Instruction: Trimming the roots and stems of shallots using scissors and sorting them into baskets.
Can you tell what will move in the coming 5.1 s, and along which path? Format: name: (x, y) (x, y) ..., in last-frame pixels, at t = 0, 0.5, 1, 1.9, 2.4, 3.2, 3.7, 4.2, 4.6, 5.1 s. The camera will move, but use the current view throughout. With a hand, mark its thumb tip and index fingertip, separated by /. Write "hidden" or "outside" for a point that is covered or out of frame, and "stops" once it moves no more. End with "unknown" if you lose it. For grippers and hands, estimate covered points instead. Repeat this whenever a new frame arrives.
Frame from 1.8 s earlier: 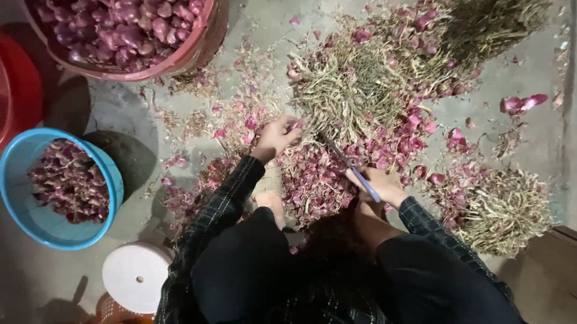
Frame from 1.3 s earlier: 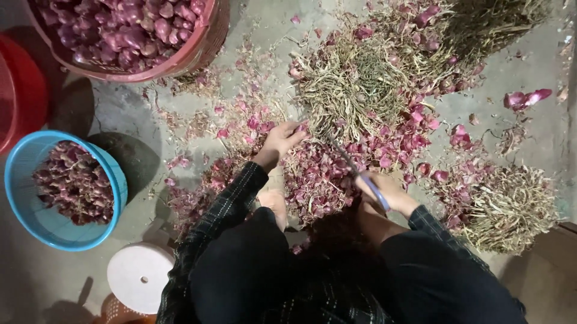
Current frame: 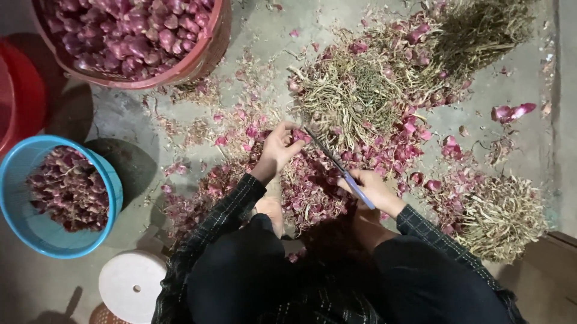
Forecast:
scissors with purple handles: (341, 169) (342, 131) (364, 120) (362, 124) (356, 142) (340, 146) (345, 149) (362, 154) (345, 168) (323, 165)
purple shallot: (300, 137) (328, 143) (333, 143) (329, 160) (325, 154) (320, 151) (256, 93) hidden hidden hidden
purple shallot: hidden hidden hidden hidden hidden hidden hidden hidden (273, 132) (289, 145)
left hand: (307, 144)/(301, 126) (322, 143)/(321, 135) (322, 161)/(319, 149) (319, 159)/(326, 149) (328, 159)/(326, 148) (330, 153)/(327, 141) (254, 97)/(263, 91) (298, 109)/(300, 95) (286, 135)/(283, 125) (292, 150)/(288, 138)
right hand: (340, 181)/(350, 188) (326, 150)/(334, 137) (345, 135)/(342, 139) (337, 153)/(334, 147) (333, 159)/(337, 144) (333, 164)/(342, 159) (343, 163)/(353, 162) (361, 166)/(367, 167) (341, 176)/(346, 179) (323, 179)/(335, 183)

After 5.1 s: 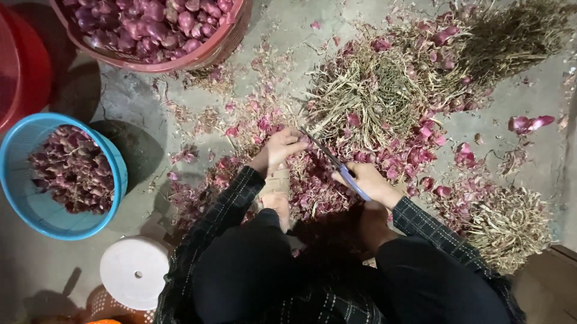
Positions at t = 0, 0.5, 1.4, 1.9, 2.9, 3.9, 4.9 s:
scissors with purple handles: (337, 164) (363, 127) (339, 157) (375, 124) (369, 130) (370, 127) (364, 131)
purple shallot: (304, 140) (338, 142) (340, 149) (342, 152) (346, 151) (344, 141) (342, 145)
left hand: (307, 146)/(303, 133) (329, 146)/(331, 130) (338, 164)/(337, 154) (332, 143)/(338, 144) (344, 160)/(346, 146) (338, 149)/(336, 137) (339, 149)/(337, 134)
right hand: (336, 178)/(347, 183) (331, 152)/(351, 153) (338, 173)/(348, 149) (351, 158)/(348, 147) (348, 154)/(350, 158) (352, 153)/(352, 153) (348, 157)/(358, 158)

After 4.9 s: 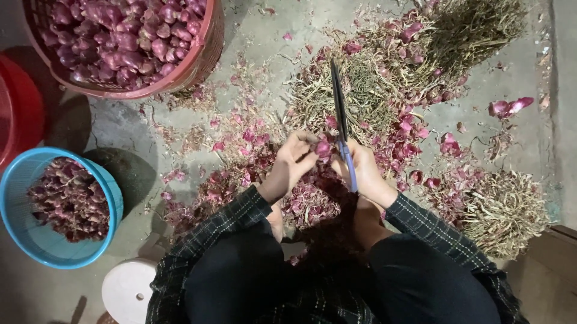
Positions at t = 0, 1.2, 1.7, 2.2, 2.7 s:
scissors with purple handles: (343, 133) (336, 152) (342, 148) (328, 133) (335, 131)
purple shallot: (323, 148) (292, 126) (301, 135) (316, 147) (316, 153)
left hand: (319, 153)/(317, 139) (287, 131)/(290, 112) (304, 140)/(303, 119) (318, 156)/(321, 139) (316, 160)/(318, 141)
right hand: (330, 160)/(340, 159) (340, 172)/(348, 157) (329, 162)/(343, 163) (324, 157)/(330, 149) (328, 157)/(334, 151)

